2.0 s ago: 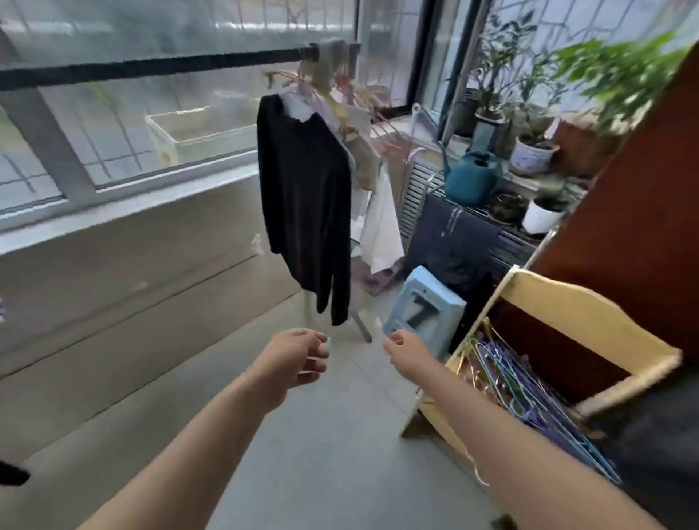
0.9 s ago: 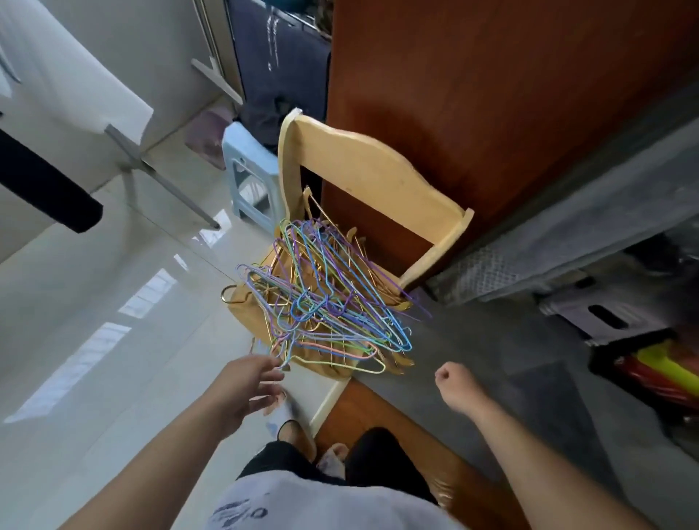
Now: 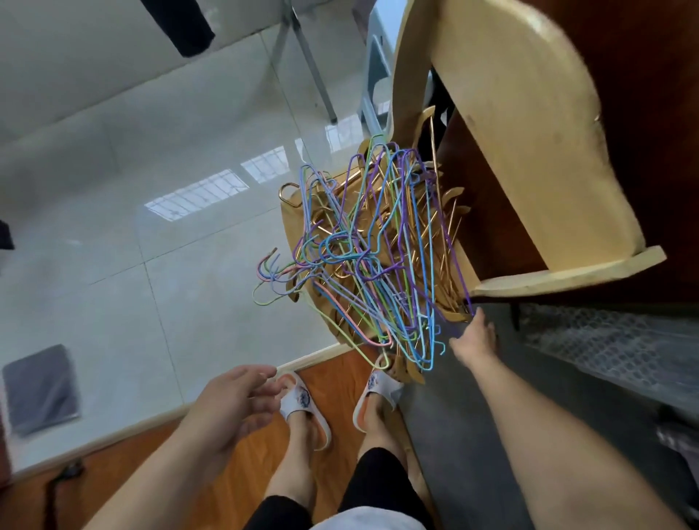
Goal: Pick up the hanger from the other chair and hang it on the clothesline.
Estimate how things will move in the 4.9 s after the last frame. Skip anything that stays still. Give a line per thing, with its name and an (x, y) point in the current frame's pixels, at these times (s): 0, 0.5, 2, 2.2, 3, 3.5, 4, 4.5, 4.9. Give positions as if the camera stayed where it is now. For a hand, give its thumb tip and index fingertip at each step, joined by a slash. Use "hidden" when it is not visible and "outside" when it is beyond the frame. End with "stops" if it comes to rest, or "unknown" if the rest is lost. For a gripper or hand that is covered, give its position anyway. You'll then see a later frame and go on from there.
dark purple wire hanger: (439, 232) (447, 243) (119, 399) (116, 396) (127, 382) (79, 371) outside hidden hidden
sky blue wire hanger: (421, 262) (421, 262) (414, 246) (415, 247) (418, 273) (391, 306) outside hidden hidden
left hand: (262, 375)/(277, 374) (241, 398)/(261, 397) (154, 445)/(152, 442) (153, 443)/(154, 440) (163, 428)/(172, 431) (128, 416)/(143, 411) outside unknown
right hand: (452, 340)/(479, 310) (449, 369)/(473, 329) (400, 344)/(434, 325) (403, 346)/(432, 327) (418, 372)/(427, 352) (382, 417)/(397, 383) outside unknown

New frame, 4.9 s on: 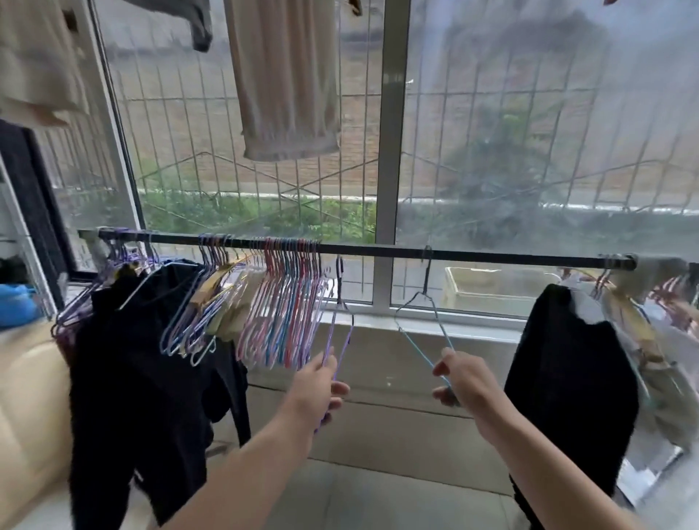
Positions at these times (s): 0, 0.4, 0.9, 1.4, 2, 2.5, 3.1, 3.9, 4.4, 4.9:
dark purple wire hanger: (336, 339) (331, 291) (320, 304) (310, 308) (310, 308) (310, 308) hidden hidden hidden hidden
sky blue wire hanger: (426, 330) (412, 308) (380, 306) (324, 288) (307, 300) (308, 315) hidden hidden hidden hidden
left hand: (329, 353)/(338, 347) (331, 296)/(336, 299) (322, 339)/(308, 319) (265, 324)/(266, 309) (254, 329)/(251, 311) (306, 407)/(317, 407) outside unknown
right hand: (448, 357)/(436, 376) (432, 338)/(423, 359) (407, 338)/(397, 358) (343, 304)/(338, 330) (309, 320)/(317, 319) (368, 404)/(386, 401) outside unknown

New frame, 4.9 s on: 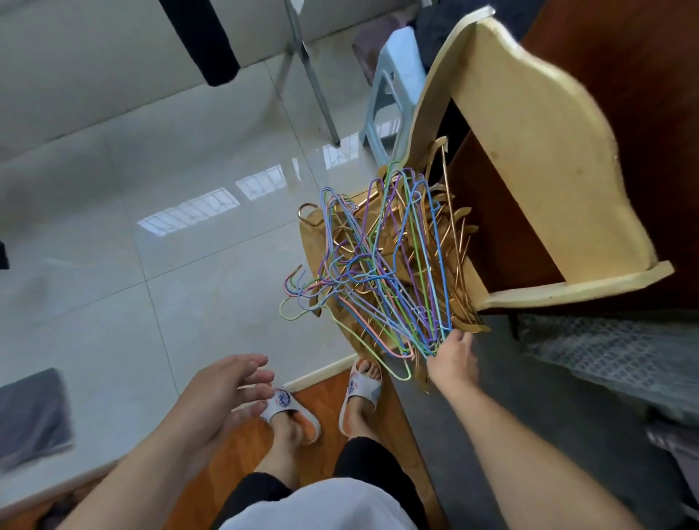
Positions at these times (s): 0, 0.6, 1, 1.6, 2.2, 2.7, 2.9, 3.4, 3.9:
deep blue wire hanger: (431, 257) (341, 299) (243, 306) (205, 354) (198, 313) (12, 184) outside outside hidden
pale aqua wire hanger: hidden (426, 276) (426, 276) (418, 252) (437, 251) (206, 142) outside hidden hidden
left hand: (254, 367)/(268, 365) (332, 382)/(333, 363) (273, 378)/(261, 370) (237, 416)/(231, 400) (222, 377)/(215, 366) (24, 292)/(24, 267) outside unknown
right hand: (429, 359)/(453, 337) (329, 406)/(327, 374) (322, 393)/(328, 373) (417, 355)/(445, 313) (428, 375)/(451, 344) (259, 244)/(256, 247) outside outside unknown

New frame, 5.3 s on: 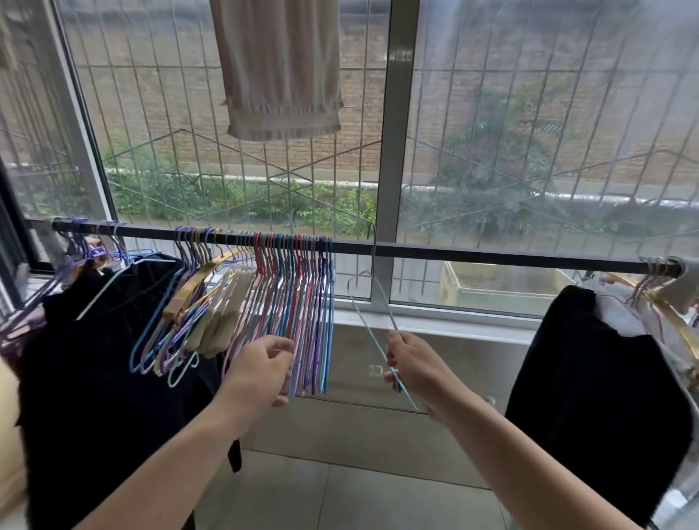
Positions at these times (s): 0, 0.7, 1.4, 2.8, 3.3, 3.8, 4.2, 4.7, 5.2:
pale aqua wire hanger: (381, 326) (331, 313) (328, 343) hidden hidden hidden hidden hidden hidden
left hand: (284, 350)/(293, 342) (222, 365)/(236, 357) (361, 465)/(376, 472) unknown
right hand: (393, 331)/(388, 353) (332, 333)/(333, 344) (477, 479)/(472, 489) unknown

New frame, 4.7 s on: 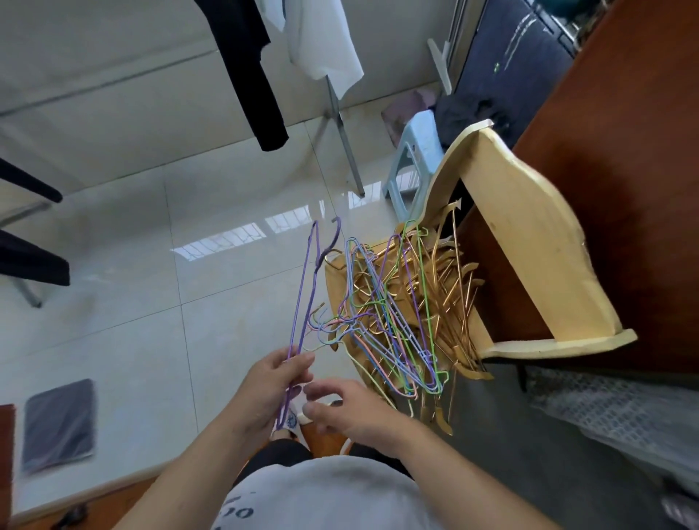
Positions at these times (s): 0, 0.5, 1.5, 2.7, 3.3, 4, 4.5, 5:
purple wire hanger: (305, 317) (259, 346) (245, 344) outside outside outside outside outside
light green wire hanger: (417, 301) (421, 289) (424, 296) outside outside outside outside outside
left hand: (313, 355)/(313, 361) (282, 382)/(267, 374) (262, 380)/(257, 378) outside outside outside outside outside
right hand: (302, 402)/(302, 391) (421, 377)/(443, 355) (422, 394)/(447, 380) outside outside outside outside outside

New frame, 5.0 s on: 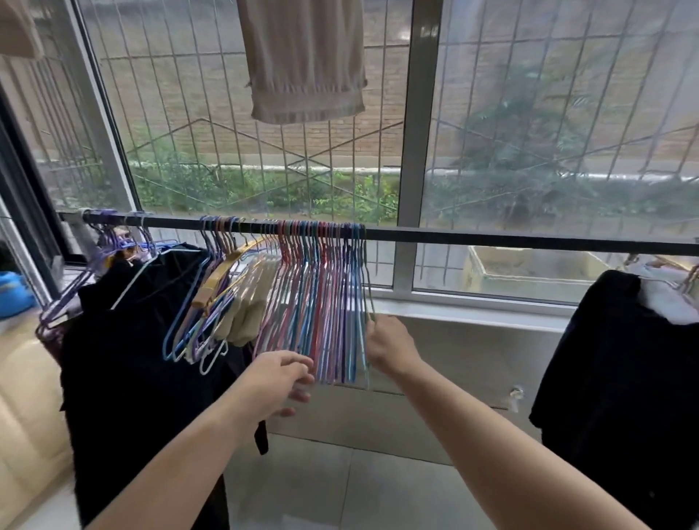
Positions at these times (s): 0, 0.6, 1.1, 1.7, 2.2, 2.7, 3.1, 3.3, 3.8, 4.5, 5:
left hand: (302, 365)/(314, 365) outside outside outside outside unknown
right hand: (378, 326)/(372, 342) outside unknown

